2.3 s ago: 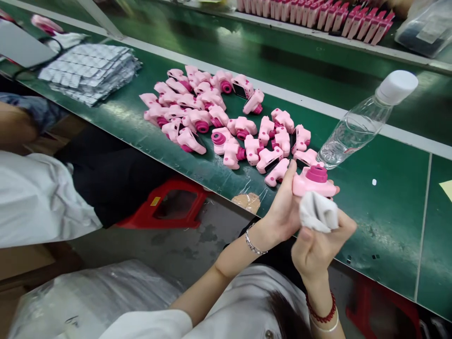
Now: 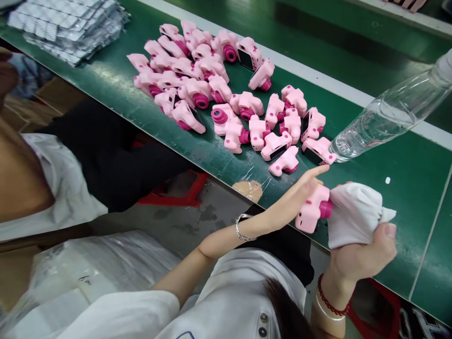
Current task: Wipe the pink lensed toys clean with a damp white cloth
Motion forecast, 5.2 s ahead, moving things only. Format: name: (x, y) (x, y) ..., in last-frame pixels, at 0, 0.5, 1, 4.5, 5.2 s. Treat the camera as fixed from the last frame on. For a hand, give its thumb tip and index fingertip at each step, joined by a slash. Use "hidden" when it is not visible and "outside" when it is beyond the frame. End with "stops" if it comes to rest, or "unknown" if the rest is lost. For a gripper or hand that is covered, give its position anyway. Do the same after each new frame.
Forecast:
white cloth: hidden hidden (338, 210) (342, 232) (313, 226)
pink toy camera: (313, 207) (312, 197) (339, 189) hidden hidden
pink toy camera: (285, 161) (285, 161) (285, 161) (299, 185) (308, 171)
left hand: (326, 179)/(333, 166) (317, 163)/(327, 173) (353, 243)/(334, 166) (275, 145)/(321, 159) (278, 152)/(331, 162)

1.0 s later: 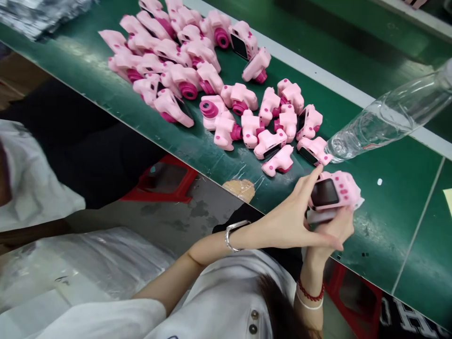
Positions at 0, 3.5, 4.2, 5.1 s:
white cloth: (332, 213) (335, 236) (308, 230) (359, 222)
pink toy camera: (278, 161) (294, 187) (302, 172) (307, 179)
left hand: (347, 249)/(330, 168) (271, 146)/(318, 161) (274, 152)/(328, 165) (290, 163)/(331, 178)
right hand: (343, 208)/(330, 188) (361, 242)/(335, 216) (325, 241)/(315, 202) (380, 243)/(374, 205)

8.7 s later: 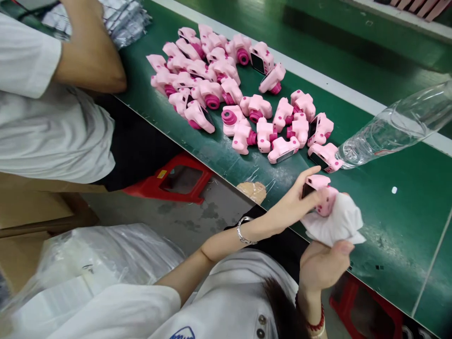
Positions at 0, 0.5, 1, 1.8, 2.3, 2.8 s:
white cloth: hidden (363, 213) (359, 253) (338, 253) (364, 254) (391, 254)
pink toy camera: (320, 195) (322, 209) (322, 196) (336, 219) hidden hidden
pink toy camera: (283, 149) (283, 149) (283, 149) (283, 149) (291, 171) (307, 187)
left hand: (334, 197)/(321, 165) (332, 233)/(327, 193) (330, 223)/(322, 177) (301, 176)/(298, 149) (295, 193)/(288, 166) (323, 183)/(313, 172)

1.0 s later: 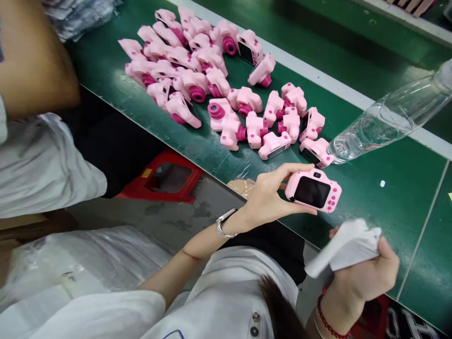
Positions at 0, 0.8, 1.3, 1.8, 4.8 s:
white cloth: (349, 246) (329, 246) (354, 245) (379, 245) (352, 230)
pink toy camera: (313, 191) (328, 214) hidden hidden hidden
pink toy camera: (274, 145) (274, 145) (283, 167) (299, 182) (318, 177)
left hand: (322, 218)/(313, 172) (292, 171)/(289, 144) (287, 189)/(279, 161) (314, 178)/(304, 167) (287, 159)/(349, 179)
right hand: (374, 235)/(345, 231) (346, 208)/(328, 206) unknown

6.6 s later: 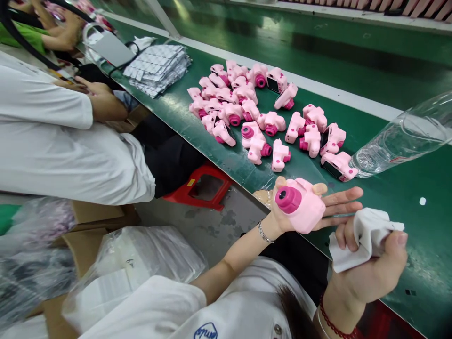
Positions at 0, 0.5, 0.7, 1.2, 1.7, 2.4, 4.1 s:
white cloth: (365, 238) (394, 250) (398, 251) (392, 248) (388, 246) (398, 227) hidden
pink toy camera: (299, 204) (323, 223) (326, 224) (326, 216) (326, 214) (327, 229) (332, 207)
left hand: (287, 177)/(313, 194) (322, 249)/(347, 175) (324, 250)/(349, 178) (334, 238)/(346, 167) (328, 240)/(346, 170) (336, 264)/(345, 168) (354, 232)/(355, 173)
right hand: (406, 229)/(362, 245) outside/(400, 257) outside/(396, 256) (443, 249)/(391, 253) (436, 244)/(390, 248) (438, 247)/(389, 219) unknown

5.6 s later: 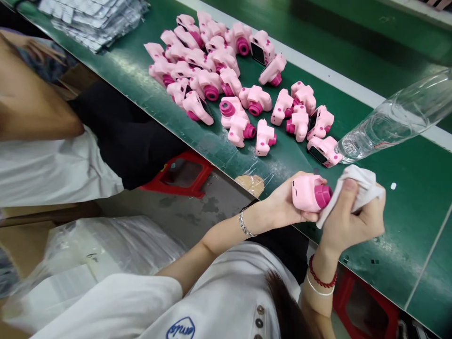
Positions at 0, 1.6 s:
white cloth: (355, 189) (362, 229)
pink toy camera: (311, 193) (323, 209)
left hand: (321, 171)/(322, 183) (326, 238)/(337, 184)
right hand: (345, 185)/(338, 191) (373, 227)/(359, 219)

